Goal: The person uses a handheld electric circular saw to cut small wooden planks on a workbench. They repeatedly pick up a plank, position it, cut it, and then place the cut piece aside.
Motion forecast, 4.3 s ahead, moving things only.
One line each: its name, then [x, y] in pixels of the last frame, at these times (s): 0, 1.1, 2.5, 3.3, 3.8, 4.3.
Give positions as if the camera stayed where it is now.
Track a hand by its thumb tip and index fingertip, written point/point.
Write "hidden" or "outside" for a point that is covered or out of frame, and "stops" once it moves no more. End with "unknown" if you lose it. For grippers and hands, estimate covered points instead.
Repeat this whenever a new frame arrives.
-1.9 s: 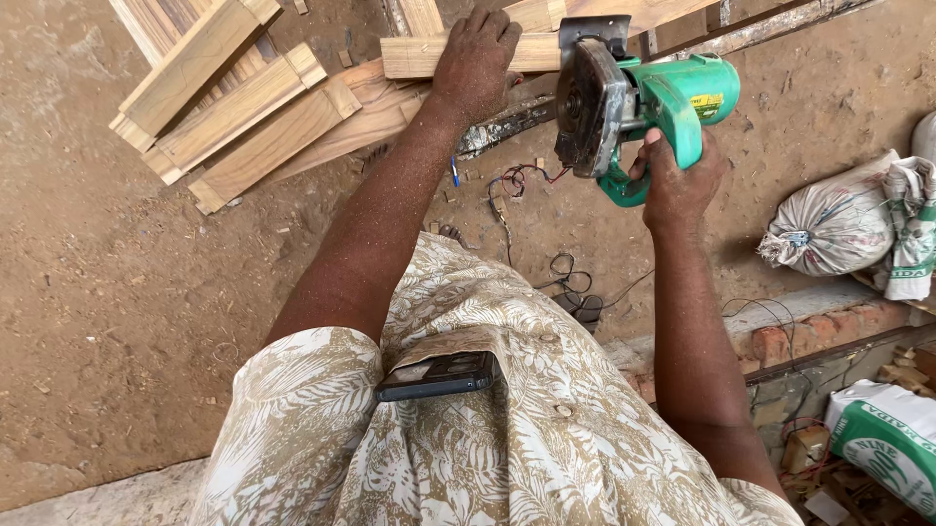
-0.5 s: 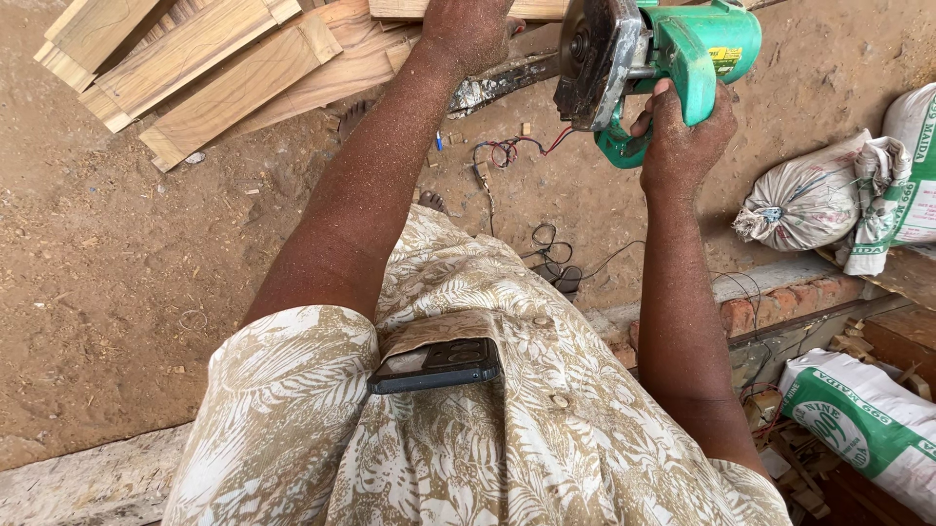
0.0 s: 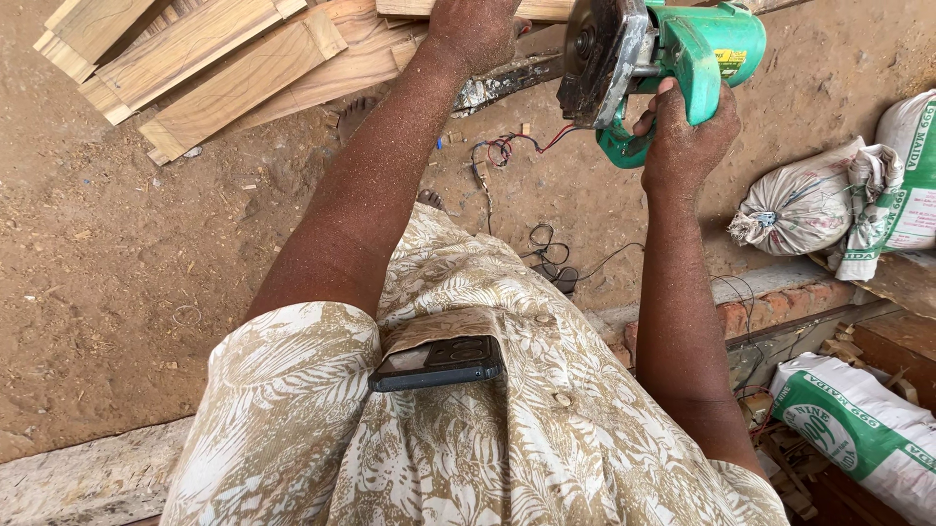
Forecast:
green electric circular saw: [658, 66] [656, 54] [652, 28] [714, 139] [719, 177] [699, 116]
short notched wooden plank: [494, 7] [491, 12] [486, 7] [506, 36] outside outside
left hand: [525, 28]/[513, 8] [525, 30]/[516, 8] [516, 32]/[512, 7] [491, 51]/[520, 39] [519, 16]/outside [490, 21]/outside
right hand: [667, 81]/[680, 77] [668, 62]/[681, 59] [674, 35]/[680, 25] [752, 165]/[754, 155] [747, 203]/[747, 194] [720, 146]/[726, 139]

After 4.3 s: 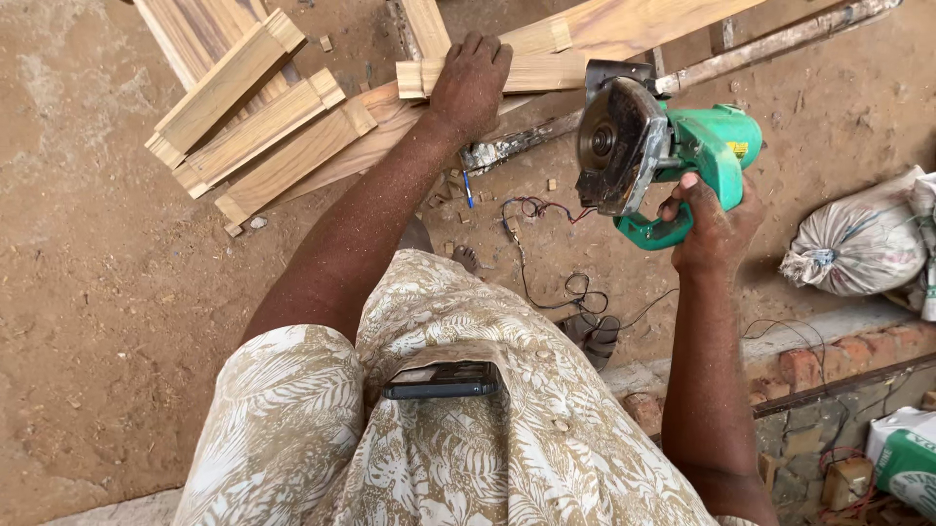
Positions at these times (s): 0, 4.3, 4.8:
green electric circular saw: [665, 150] [629, 103] [627, 91]
right hand: [689, 174]/[697, 166] [636, 112]/[645, 104] [634, 99]/[643, 90]

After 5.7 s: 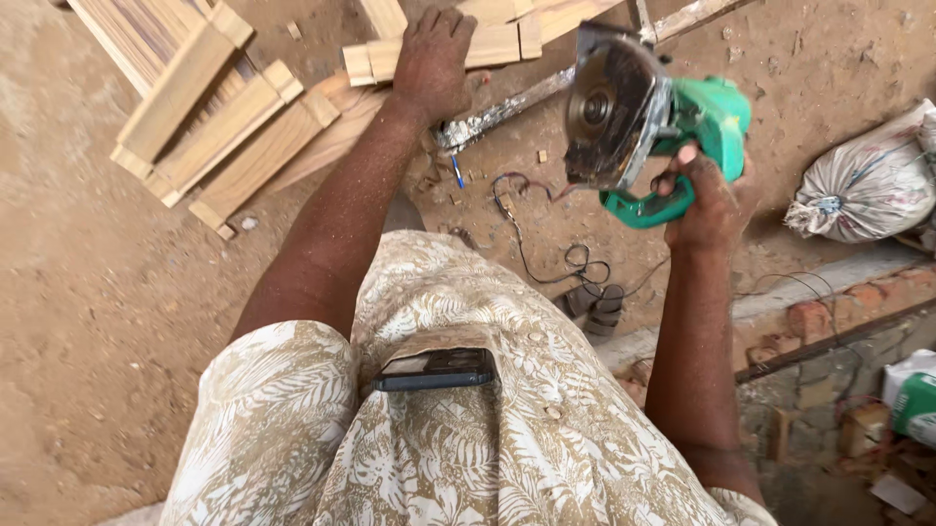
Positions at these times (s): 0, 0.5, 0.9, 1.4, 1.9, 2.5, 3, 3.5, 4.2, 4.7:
green electric circular saw: [655, 124] [645, 252] [653, 275] [645, 251] [667, 173] outside outside outside outside outside
short notched wooden plank: [443, 51] [538, 62] [557, 55] [495, 48] [421, 51] outside outside outside outside outside
left hand: [488, 76]/[467, 14] [526, 90]/[549, 42] [469, 57]/[473, 16] [455, 64]/[453, 12] [414, 42]/outside [287, 13]/outside [259, 120]/[238, 99] [325, 136]/[307, 116] outside outside
right hand: [692, 152]/[694, 136] [676, 277]/[675, 278] [681, 296]/[679, 297] [674, 277]/[672, 277] [711, 203]/[708, 195] outside outside outside outside outside

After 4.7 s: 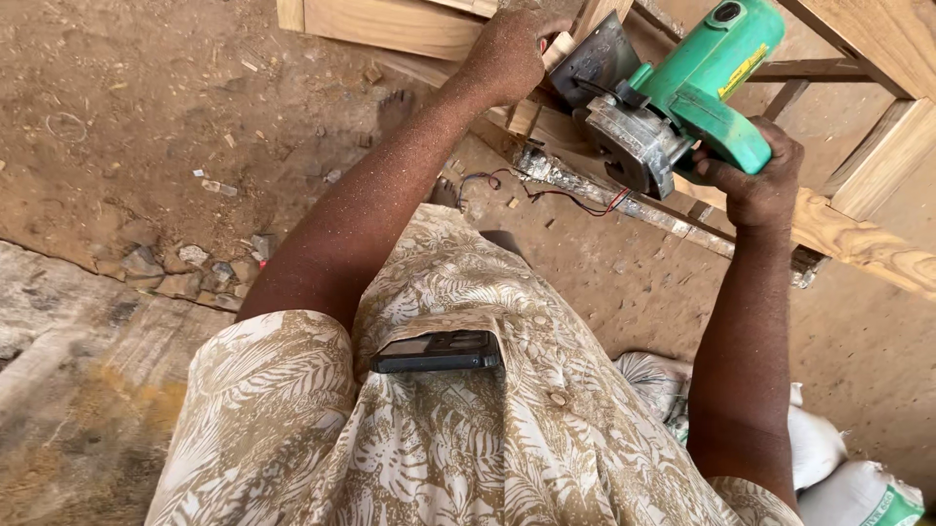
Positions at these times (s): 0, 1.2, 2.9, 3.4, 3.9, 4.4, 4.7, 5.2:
green electric circular saw: [673, 99] [673, 86] [687, 119] [692, 126] [658, 120] [642, 101] [644, 98] [646, 94]
short notched wooden plank: [559, 51] hidden [399, 117] stops
left hand: [530, 50]/[561, 25] [608, 19]/outside unknown
right hand: [701, 169]/[713, 140] [704, 149]/[728, 114] [723, 139]/[724, 124] [721, 141]/[719, 126] [720, 143]/[724, 123] [696, 149]/[698, 130] [701, 146]/[704, 129] [703, 145]/[724, 121]

